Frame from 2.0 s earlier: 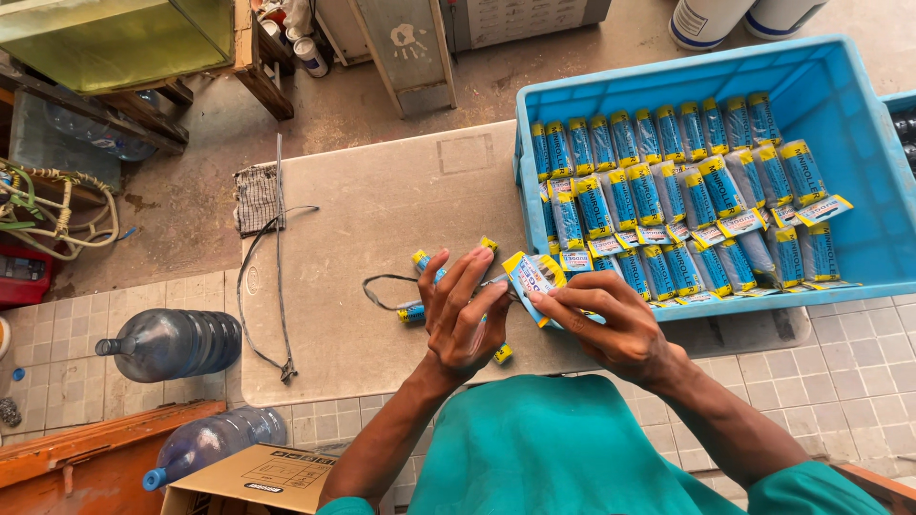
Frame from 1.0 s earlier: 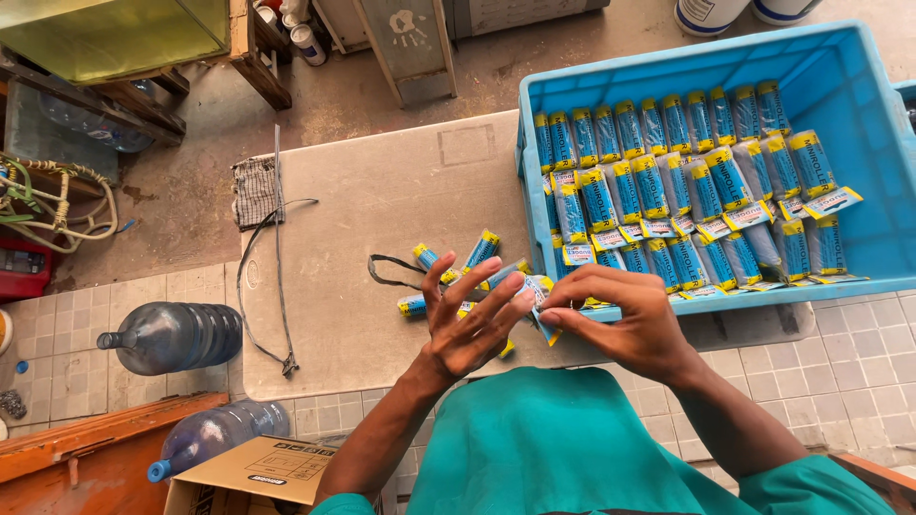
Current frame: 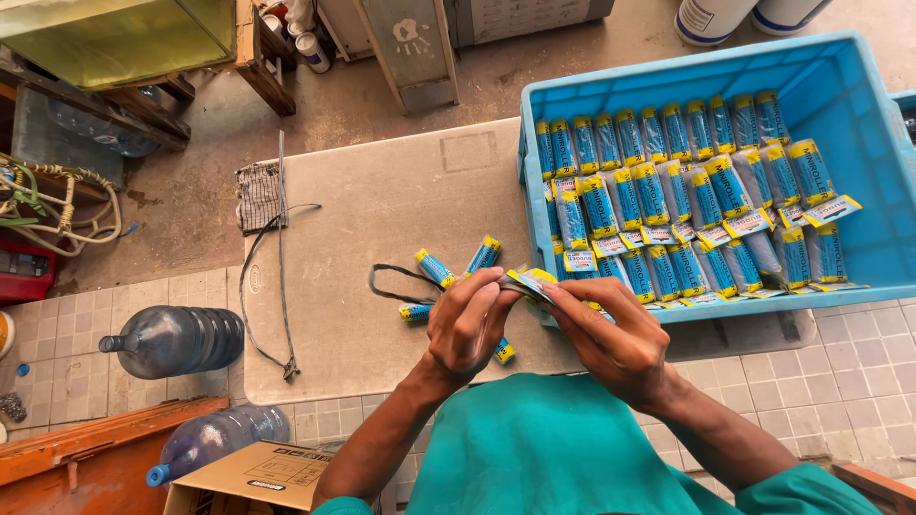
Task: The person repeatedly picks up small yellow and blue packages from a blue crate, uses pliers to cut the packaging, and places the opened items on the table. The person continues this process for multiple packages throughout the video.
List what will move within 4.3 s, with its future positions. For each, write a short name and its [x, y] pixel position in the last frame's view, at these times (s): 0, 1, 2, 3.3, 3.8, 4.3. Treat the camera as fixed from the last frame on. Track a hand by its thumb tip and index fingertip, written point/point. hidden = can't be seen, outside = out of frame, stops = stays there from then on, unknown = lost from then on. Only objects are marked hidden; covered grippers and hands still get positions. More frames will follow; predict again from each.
yellow and blue package: [532, 288] [548, 277] [547, 270] [551, 267] [563, 264] [554, 268]
black plastic string: [374, 275] [375, 272] [389, 306] [387, 303] stops
left hand: [522, 289]/[508, 279] [539, 296]/[556, 287] [537, 274]/[539, 268] [532, 270]/[541, 273] stops
right hand: [557, 305]/[544, 293] [559, 289]/[556, 288] [556, 290]/[546, 293] [555, 286]/[547, 292] [568, 280]/[564, 286] [559, 286]/[553, 291]

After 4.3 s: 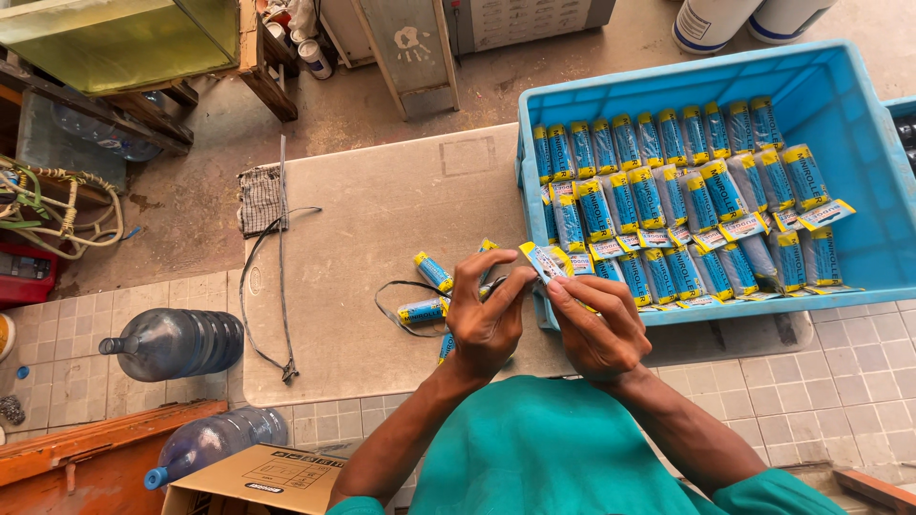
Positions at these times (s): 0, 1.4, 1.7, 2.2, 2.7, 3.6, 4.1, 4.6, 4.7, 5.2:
yellow and blue package: [548, 267] [534, 301] [527, 306] [522, 316] [525, 328] [534, 320] [535, 315] [526, 305] stops
black plastic string: [378, 298] [380, 298] [380, 295] [377, 289] [373, 283] [374, 277] [372, 275] stops
left hand: [524, 270]/[533, 269] [516, 297]/[527, 293] [520, 302]/[526, 302] [514, 300]/[519, 298] [516, 299]/[516, 298] [517, 312]/[533, 313] [527, 311]/[537, 317] [521, 308]/[528, 313] [520, 307]/[527, 312] [520, 293]/[528, 298]
right hand: [553, 285]/[547, 290] [553, 339]/[538, 320] [540, 319]/[535, 299] [534, 318]/[524, 291] [531, 323]/[522, 294] [545, 313]/[535, 305] [547, 299]/[541, 304] [550, 295]/[538, 302] [547, 297]/[536, 300] [535, 296]/[530, 295]

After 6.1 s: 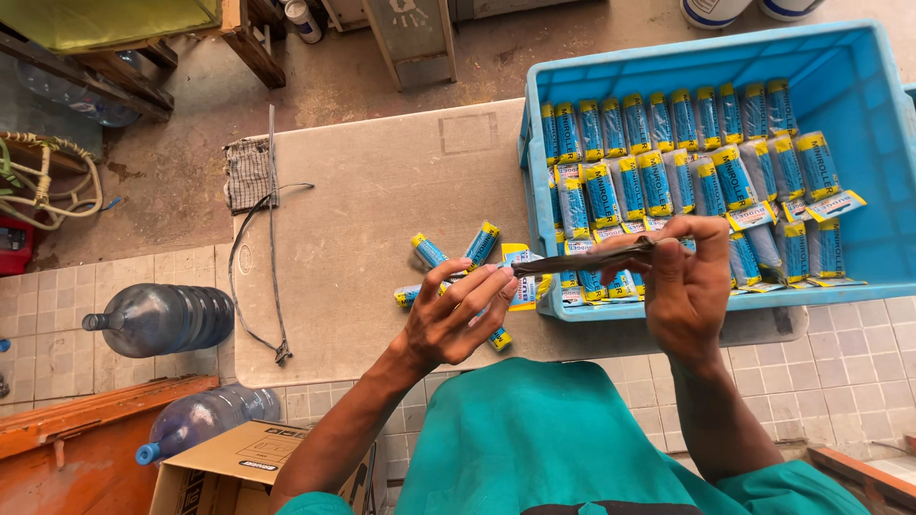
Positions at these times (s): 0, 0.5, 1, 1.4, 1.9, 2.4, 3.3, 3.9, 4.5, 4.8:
yellow and blue package: [522, 280] [504, 280] [480, 283] [452, 303] [468, 328] stops
black plastic string: [580, 262] [553, 240] [580, 276] [526, 322] [514, 345] [503, 369] [493, 353] [574, 287] [716, 233] [609, 310]
left hand: [511, 287]/[515, 292] [498, 292]/[501, 297] [477, 288]/[475, 291] [442, 296]/[449, 293] [444, 306]/[450, 301] [455, 299]/[461, 285] [467, 306]/[472, 278] [560, 313]/[588, 254] [774, 240]/[772, 263] [792, 242]/[785, 256]
right hand: [673, 248]/[657, 240] [518, 293]/[515, 249] [595, 281]/[584, 276] [561, 325]/[555, 316] [543, 351]/[540, 345] [519, 371]/[515, 366] [515, 359]/[511, 356] [551, 299]/[548, 297] [653, 282]/[665, 305] [660, 283]/[670, 308]

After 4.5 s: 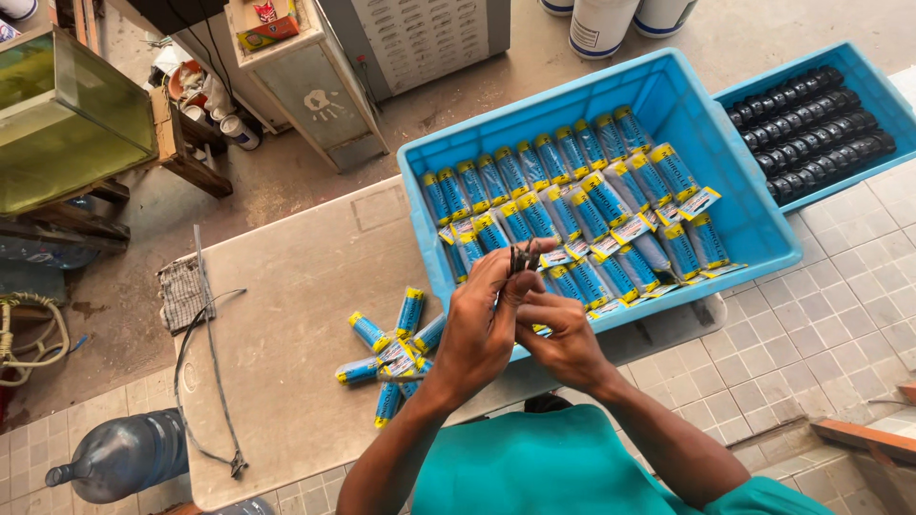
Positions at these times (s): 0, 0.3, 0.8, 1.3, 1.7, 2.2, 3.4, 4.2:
yellow and blue package: [469, 253] [469, 253] [469, 253] [469, 253] [469, 253] [473, 259] [467, 315] [417, 360]
black plastic string: [512, 272] [450, 359] [381, 357] [387, 363] [389, 366] [469, 393] [435, 410] [371, 428]
left hand: [528, 275]/[542, 292] [564, 268]/[573, 279] [537, 275]/[536, 276] [541, 291]/[531, 267] [506, 291]/[516, 285] [467, 306]/[469, 300] [428, 302]/[427, 301] [366, 335]/[366, 326]
right hand: [492, 322]/[507, 340] [516, 318]/[532, 338] [545, 284]/[544, 260] [537, 277]/[530, 272] [518, 283]/[508, 278] [492, 270]/[471, 276] [468, 303]/[438, 280] [397, 329]/[378, 310]

